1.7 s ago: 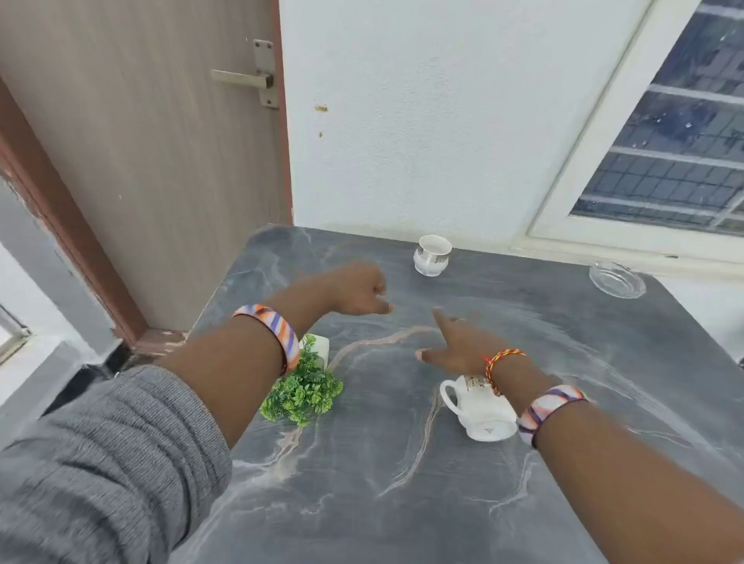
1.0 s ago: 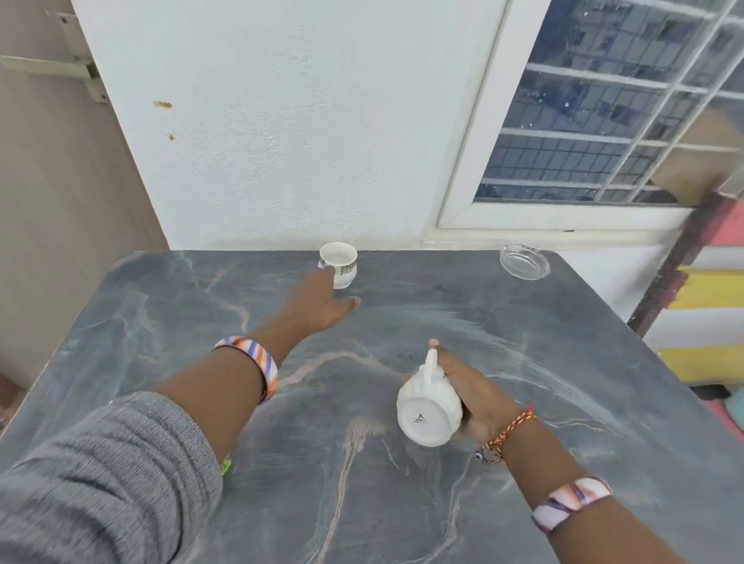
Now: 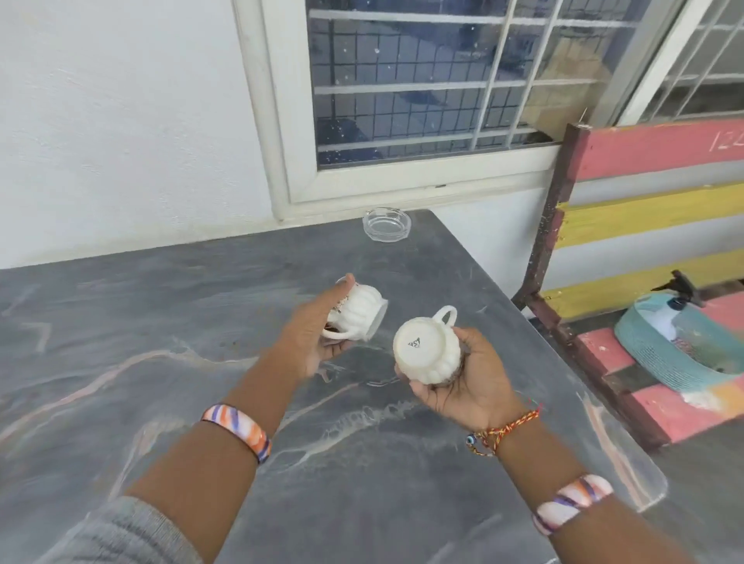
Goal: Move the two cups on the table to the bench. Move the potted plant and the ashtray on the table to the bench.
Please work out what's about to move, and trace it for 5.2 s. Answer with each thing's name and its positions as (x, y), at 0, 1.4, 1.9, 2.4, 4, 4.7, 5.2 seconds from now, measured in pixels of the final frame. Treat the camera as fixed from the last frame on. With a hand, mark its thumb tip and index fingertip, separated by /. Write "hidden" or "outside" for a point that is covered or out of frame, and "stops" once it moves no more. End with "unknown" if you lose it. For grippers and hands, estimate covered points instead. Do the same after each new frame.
white ceramic cup: (428, 349) outside outside outside outside stops
white ceramic cup: (357, 312) outside outside (743, 310) stops
left hand: (353, 280)/(358, 297) outside outside outside/(739, 298) outside (572, 362)/(545, 359) (328, 386)/(275, 373)
right hand: (436, 329)/(399, 336) outside outside outside outside (573, 351)/(547, 356) (379, 371)/(364, 378)

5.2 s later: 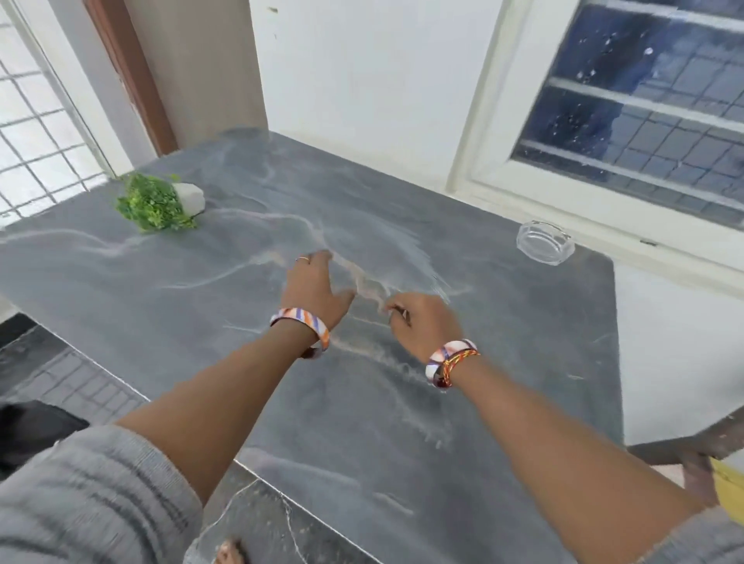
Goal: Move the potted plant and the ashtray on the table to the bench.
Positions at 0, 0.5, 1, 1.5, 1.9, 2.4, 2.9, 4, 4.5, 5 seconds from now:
small green plant in white pot: (160, 202) (169, 190) (307, 207) (420, 195) (458, 230) (463, 226) (494, 258) outside outside outside
clear glass ashtray: (545, 242) (545, 242) (545, 242) (545, 242) (537, 243) (518, 266) (518, 335) hidden outside outside
left hand: (357, 290)/(333, 257) (185, 195)/(148, 180) (300, 194)/(313, 164) (438, 228)/(428, 213) (475, 255)/(458, 241) (475, 255)/(462, 246) (508, 292)/(494, 275) outside outside outside
right hand: (400, 312)/(389, 312) (256, 252)/(252, 249) (286, 237)/(316, 212) (451, 220)/(462, 220) (509, 253)/(535, 242) (500, 285)/(511, 278) (495, 363)/(512, 364) unknown

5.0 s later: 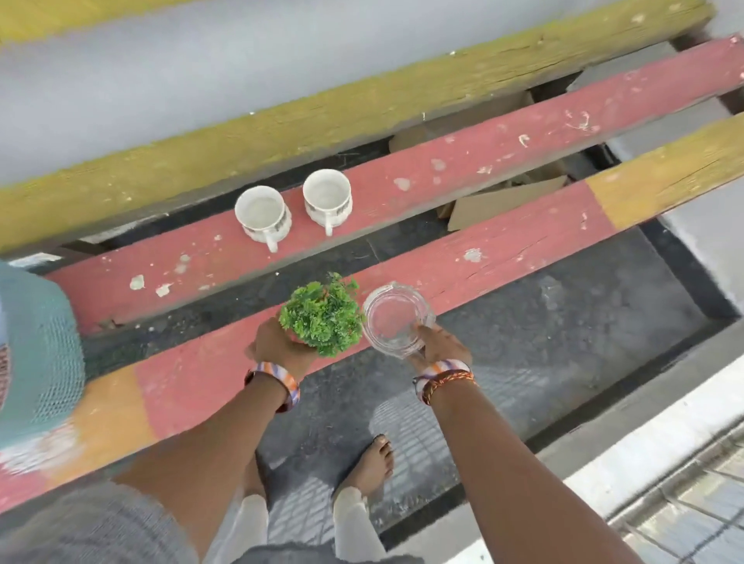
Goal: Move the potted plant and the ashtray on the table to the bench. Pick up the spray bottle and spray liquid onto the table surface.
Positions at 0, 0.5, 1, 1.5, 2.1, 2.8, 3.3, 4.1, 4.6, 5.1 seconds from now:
clear glass ashtray: (398, 320) (391, 298) (382, 294) (382, 294) (382, 294) hidden hidden hidden hidden hidden
left hand: (327, 335)/(312, 326) (326, 348)/(293, 314) (187, 382)/(191, 379) outside outside unknown
right hand: (406, 327)/(413, 325) (408, 308)/(410, 322) (208, 391)/(200, 402) outside outside unknown

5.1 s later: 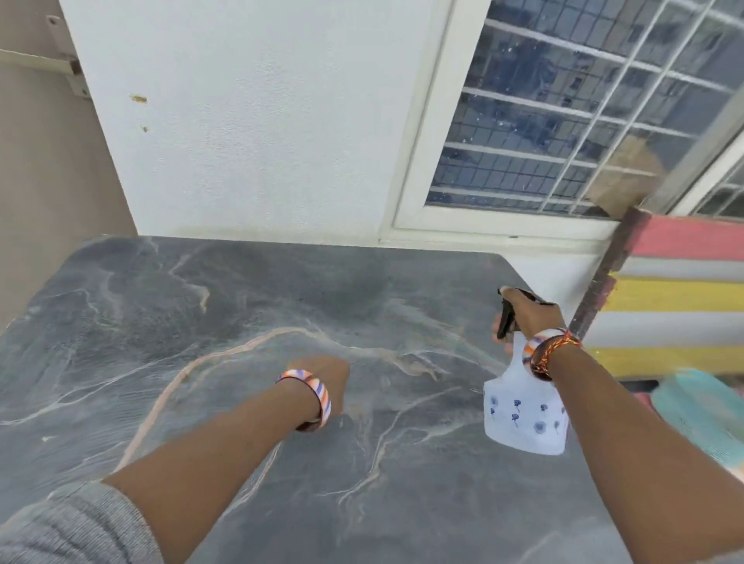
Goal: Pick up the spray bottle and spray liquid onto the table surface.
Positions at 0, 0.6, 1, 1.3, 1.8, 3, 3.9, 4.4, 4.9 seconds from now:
white spray bottle with black trigger: (524, 395) outside outside outside outside outside outside outside (732, 395)
left hand: (332, 401)/(336, 376) (446, 442)/(439, 411) (458, 494)/(455, 450) (388, 535)/(379, 497) outside (540, 463)/(538, 459) outside outside/(735, 394) (725, 411)/(707, 397)
right hand: (501, 288)/(503, 317) (689, 461)/(696, 496) (639, 529)/outside outside outside outside outside outside (724, 384)/(734, 378)

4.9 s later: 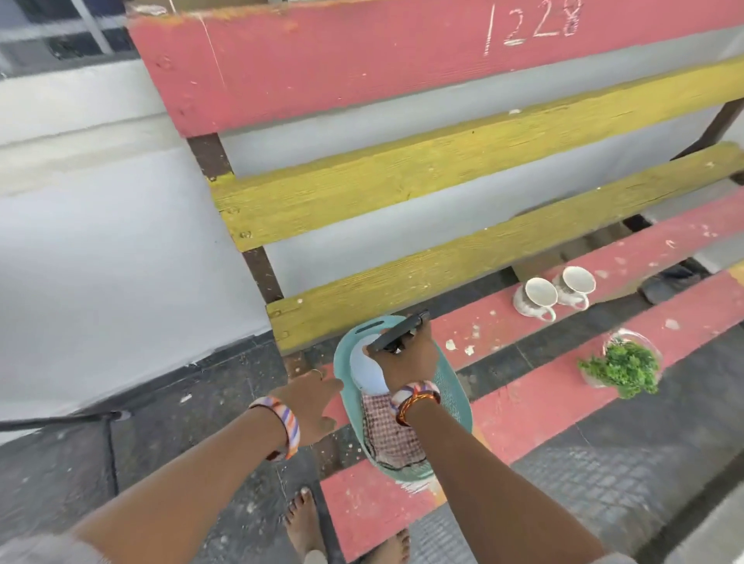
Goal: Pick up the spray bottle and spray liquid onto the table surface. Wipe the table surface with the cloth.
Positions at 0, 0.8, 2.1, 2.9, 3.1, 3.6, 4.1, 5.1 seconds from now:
white spray bottle with black trigger: (372, 365) (388, 351) (388, 351) (388, 351) hidden hidden hidden hidden
red checkered cloth: (389, 430) (384, 420) (276, 552) hidden hidden hidden hidden hidden
left hand: (335, 414)/(344, 374) (336, 389)/(336, 385) (278, 555)/(291, 465) unknown
right hand: (369, 344)/(396, 323) (394, 426)/(405, 370) (318, 504)/(311, 490) unknown

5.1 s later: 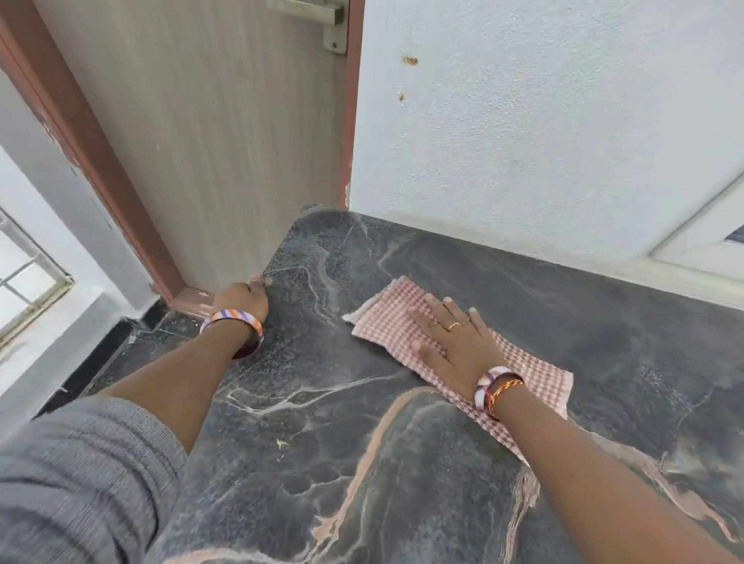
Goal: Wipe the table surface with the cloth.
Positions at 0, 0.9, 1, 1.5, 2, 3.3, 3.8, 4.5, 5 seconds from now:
red checkered cloth: (459, 358) (402, 271) (372, 274) (343, 254) (345, 251) (436, 291) (441, 328) (325, 277) (322, 272)
left hand: (252, 275)/(246, 301) (252, 271)/(257, 298) (251, 272)/(257, 298) (249, 272)/(259, 300) (249, 271)/(259, 298) (245, 272)/(255, 299) (243, 277)/(252, 302) (214, 329)/(221, 350) (213, 325)/(226, 349)
right hand: (413, 340)/(411, 304) (373, 240)/(382, 221) (332, 246)/(344, 224) (305, 232)/(306, 209) (299, 224)/(300, 204) (410, 261)/(427, 245) (421, 292)/(439, 272) (286, 253)/(283, 230) (272, 243)/(277, 245)

